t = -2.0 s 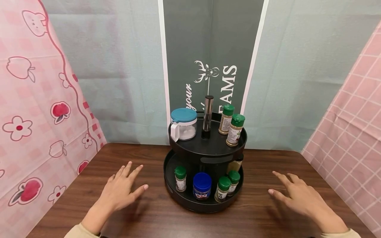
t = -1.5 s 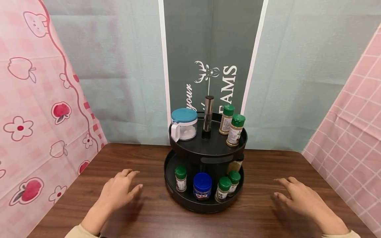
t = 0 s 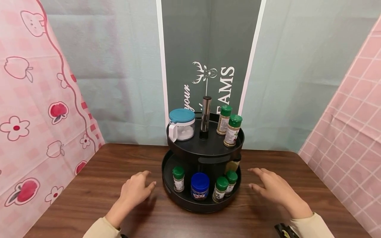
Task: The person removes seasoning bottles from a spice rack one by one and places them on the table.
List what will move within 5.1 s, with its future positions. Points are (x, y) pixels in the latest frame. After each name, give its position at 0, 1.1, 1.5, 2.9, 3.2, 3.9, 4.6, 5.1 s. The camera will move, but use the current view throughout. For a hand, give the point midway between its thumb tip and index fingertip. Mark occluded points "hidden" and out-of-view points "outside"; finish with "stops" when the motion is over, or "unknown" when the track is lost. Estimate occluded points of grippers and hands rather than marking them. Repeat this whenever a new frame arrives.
green-capped seasoning bottle: (230, 183) (230, 183) (230, 183) (230, 182) (232, 176) (235, 174) (244, 172) (254, 173)
left hand: (155, 180) (167, 177) (169, 181) stops
right hand: (254, 180) (241, 181) (236, 179) (234, 177) (238, 173) (241, 171) (251, 166) (260, 168)

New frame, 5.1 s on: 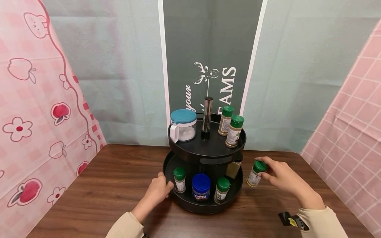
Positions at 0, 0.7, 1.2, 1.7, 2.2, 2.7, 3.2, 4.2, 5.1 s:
green-capped seasoning bottle: (256, 174) (263, 179) (265, 183) stops
right hand: (262, 169) (269, 173) (272, 179) (272, 181) (272, 181) (272, 180) (268, 177) (253, 161) (239, 163)

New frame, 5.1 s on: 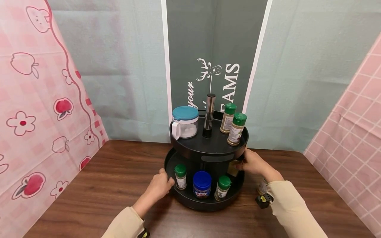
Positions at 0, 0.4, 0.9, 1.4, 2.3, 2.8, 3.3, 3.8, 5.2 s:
black-capped spice jar: (235, 167) (235, 167) (236, 167) (240, 163) (242, 162) (247, 160) (261, 160) (271, 164) (286, 187)
right hand: (241, 162) (241, 161) (242, 161) (246, 154) (248, 154) (254, 154) (267, 155) (280, 160) (295, 183)

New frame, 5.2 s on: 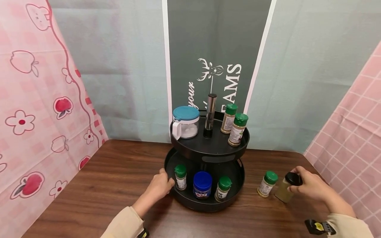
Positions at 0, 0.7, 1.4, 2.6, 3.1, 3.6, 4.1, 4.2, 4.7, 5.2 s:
right hand: (296, 184) (295, 183) (291, 183) (254, 183) (240, 183) (225, 186) (224, 188) (223, 188) (223, 189) (226, 179)

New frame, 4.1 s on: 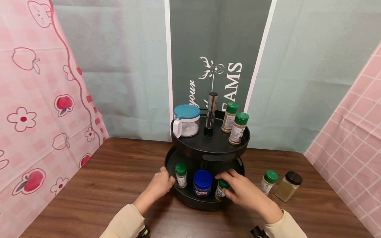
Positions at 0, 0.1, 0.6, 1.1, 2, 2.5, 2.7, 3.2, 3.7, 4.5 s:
green-capped seasoning bottle: (221, 189) (222, 189) (222, 189) (224, 183) (233, 180) (247, 181) (254, 184) (264, 193) (277, 199) (283, 201)
right hand: (224, 187) (223, 187) (223, 187) (227, 178) (236, 175) (249, 176) (255, 180) (267, 189) (279, 196) (287, 198)

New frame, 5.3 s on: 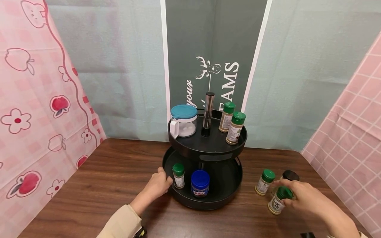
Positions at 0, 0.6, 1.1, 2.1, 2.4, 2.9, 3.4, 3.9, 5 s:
left hand: (170, 180) (170, 179) (169, 179) (170, 179) (170, 179) (169, 178) (169, 176) (171, 180) (175, 174)
right hand: (283, 196) (277, 190) (260, 188) (243, 179) (242, 177) (245, 179) stops

